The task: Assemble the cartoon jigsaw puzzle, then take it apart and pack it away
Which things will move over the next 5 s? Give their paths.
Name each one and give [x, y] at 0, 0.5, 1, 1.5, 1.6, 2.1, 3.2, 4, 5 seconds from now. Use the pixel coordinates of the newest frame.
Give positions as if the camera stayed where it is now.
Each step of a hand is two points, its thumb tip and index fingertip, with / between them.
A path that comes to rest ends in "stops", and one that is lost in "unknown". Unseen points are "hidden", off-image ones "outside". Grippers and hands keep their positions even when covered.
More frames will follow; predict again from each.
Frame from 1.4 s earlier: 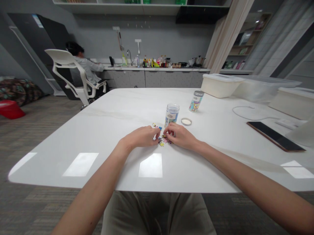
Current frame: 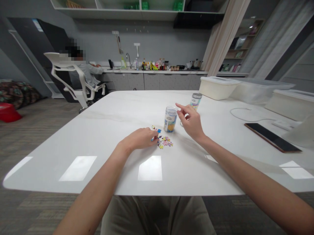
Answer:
blue and white jigsaw piece: [155, 138] [155, 131] [161, 125] hidden hidden hidden hidden hidden hidden
small blue jigsaw piece: hidden hidden [151, 140] [151, 140] [151, 140] [150, 138] [160, 131] hidden hidden
left hand: [157, 139]/[155, 141] [158, 130]/[157, 134] [157, 123]/[157, 124] [150, 132]/[147, 132] [151, 137]/[148, 135] [150, 141]/[152, 138] [158, 136]/[157, 134] [157, 141]/[157, 138] [155, 141]/[158, 140]
right hand: [179, 111]/[174, 104] [169, 124]/[173, 110] [168, 130]/[166, 118] [171, 123]/[174, 110] [173, 121]/[179, 107] [169, 143]/[160, 143] [166, 130]/[161, 132] [168, 123]/[173, 109] [165, 128]/[170, 115]

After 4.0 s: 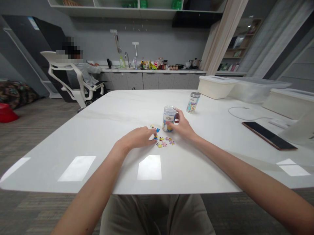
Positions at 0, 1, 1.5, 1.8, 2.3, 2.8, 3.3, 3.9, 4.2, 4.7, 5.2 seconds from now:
open cartoon puzzle canister: [169, 119] [167, 122] [167, 123] [167, 121] [164, 125] [169, 120] [171, 117] [171, 117] [171, 117] [168, 120] [165, 122]
light blue jigsaw piece: [155, 138] [153, 137] [152, 134] [150, 116] hidden hidden hidden hidden hidden hidden hidden
yellow, black and white jigsaw piece: [152, 126] [152, 126] [152, 126] [152, 126] [152, 126] [152, 126] [149, 131] [146, 135] [147, 134] [145, 136] [145, 137]
left hand: [156, 140]/[156, 137] [154, 140]/[156, 139] [152, 135]/[155, 136] [147, 117]/[149, 117] [154, 120]/[158, 120] [150, 130]/[150, 125] [150, 132]/[151, 131] [147, 136]/[148, 134] [147, 137]/[150, 133] [144, 140]/[148, 137] [147, 140]/[148, 136]
right hand: [166, 122]/[172, 108] [164, 127]/[169, 114] [164, 128]/[168, 114] [164, 129]/[166, 115] [163, 132]/[162, 118] [168, 122]/[176, 107] [158, 141]/[154, 135] [161, 139]/[157, 139] [167, 126]/[168, 122] [165, 124]/[172, 115] [163, 128]/[169, 116]

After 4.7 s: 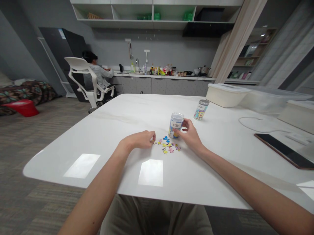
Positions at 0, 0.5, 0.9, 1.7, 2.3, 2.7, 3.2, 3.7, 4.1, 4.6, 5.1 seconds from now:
pink and yellow jigsaw piece: [159, 142] [159, 142] [159, 142] [159, 142] [161, 141] [159, 141] [160, 143] [163, 138] [182, 109] hidden hidden
left hand: [151, 143]/[154, 141] [153, 143]/[154, 140] [149, 145]/[152, 143] [164, 127]/[165, 127] [162, 142]/[162, 141] [160, 142]/[159, 140] [160, 143]/[159, 142] [162, 138]/[163, 135] [165, 142]/[164, 138] [165, 149]/[164, 144] [163, 148]/[162, 145]
right hand: [173, 129]/[180, 121] [171, 133]/[177, 122] [171, 134]/[176, 122] [172, 136]/[171, 125] [182, 124]/[188, 114] [167, 148]/[162, 145] [168, 146]/[164, 145] [168, 142]/[162, 144] [181, 123]/[179, 112] [176, 125]/[184, 111] [175, 127]/[183, 114]

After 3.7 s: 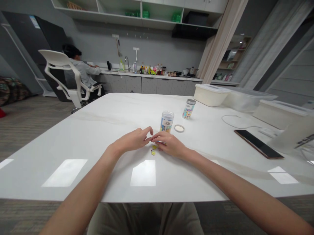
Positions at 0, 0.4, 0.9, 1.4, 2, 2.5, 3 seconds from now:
open cartoon puzzle canister: [167, 123] [167, 123] [163, 124] [164, 125] [162, 126] [161, 126] [157, 131]
cluster of colorful jigsaw pieces: [155, 148] [161, 146] stops
pink and yellow jigsaw piece: [152, 138] [170, 109] hidden hidden hidden hidden hidden
yellow jigsaw piece: [153, 153] [153, 153] [152, 150] [149, 148] [149, 151] [150, 151] [155, 132]
left hand: [150, 139]/[152, 136] [154, 142]/[152, 138] [153, 150]/[153, 145] [151, 148]/[151, 146] [148, 155]/[147, 150] [146, 152]/[147, 151] [151, 126]/[153, 126]
right hand: [156, 143]/[150, 144] [169, 123]/[167, 112] [164, 125]/[172, 111] [163, 127]/[171, 114] [161, 131]/[164, 117] [160, 132]/[163, 118] [158, 138]/[155, 123]

